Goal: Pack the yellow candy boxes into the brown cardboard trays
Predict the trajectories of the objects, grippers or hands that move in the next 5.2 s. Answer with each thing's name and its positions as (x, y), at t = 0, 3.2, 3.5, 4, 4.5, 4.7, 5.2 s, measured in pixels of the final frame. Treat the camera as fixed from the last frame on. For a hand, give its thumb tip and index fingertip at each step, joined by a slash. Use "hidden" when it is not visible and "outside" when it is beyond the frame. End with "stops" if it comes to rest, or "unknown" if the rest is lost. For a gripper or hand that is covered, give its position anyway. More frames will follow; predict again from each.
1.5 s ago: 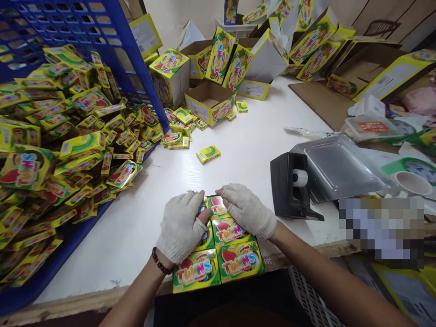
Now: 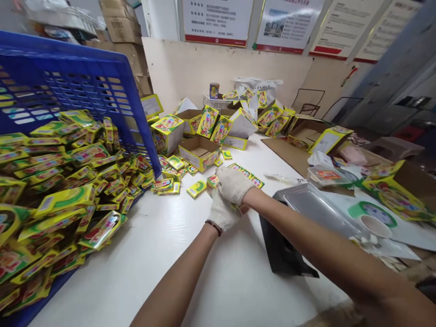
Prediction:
empty brown cardboard tray: (200, 153) (200, 153) (230, 290) (208, 318) stops
small stack of yellow candy boxes: hidden (180, 208) (159, 244) (136, 265) outside outside outside
yellow candy box: hidden hidden outside outside outside (171, 325) outside
left hand: (244, 205)/(232, 185) (199, 219)/(198, 210) (176, 252)/(176, 241) (144, 267)/(152, 253) outside/(160, 322) outside/(157, 310) outside
right hand: (218, 186)/(216, 178) (202, 212)/(198, 201) outside/(211, 326) (224, 317)/(210, 280) (191, 319)/(197, 301) outside outside

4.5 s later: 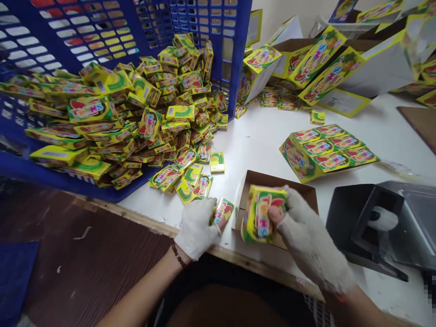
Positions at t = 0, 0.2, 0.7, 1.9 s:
small stack of yellow candy boxes: (263, 214) (229, 259) (232, 240) (215, 230)
yellow candy box: (222, 214) (224, 212) (219, 226) hidden
yellow candy box: (195, 217) (195, 217) (195, 217) (206, 223)
left hand: (227, 216)/(219, 206) (219, 219)/(218, 200) (205, 245)/(202, 230) (170, 199)/(173, 181)
right hand: (263, 204)/(262, 203) (234, 249)/(232, 246) (230, 224)/(230, 226) (223, 232)/(208, 219)

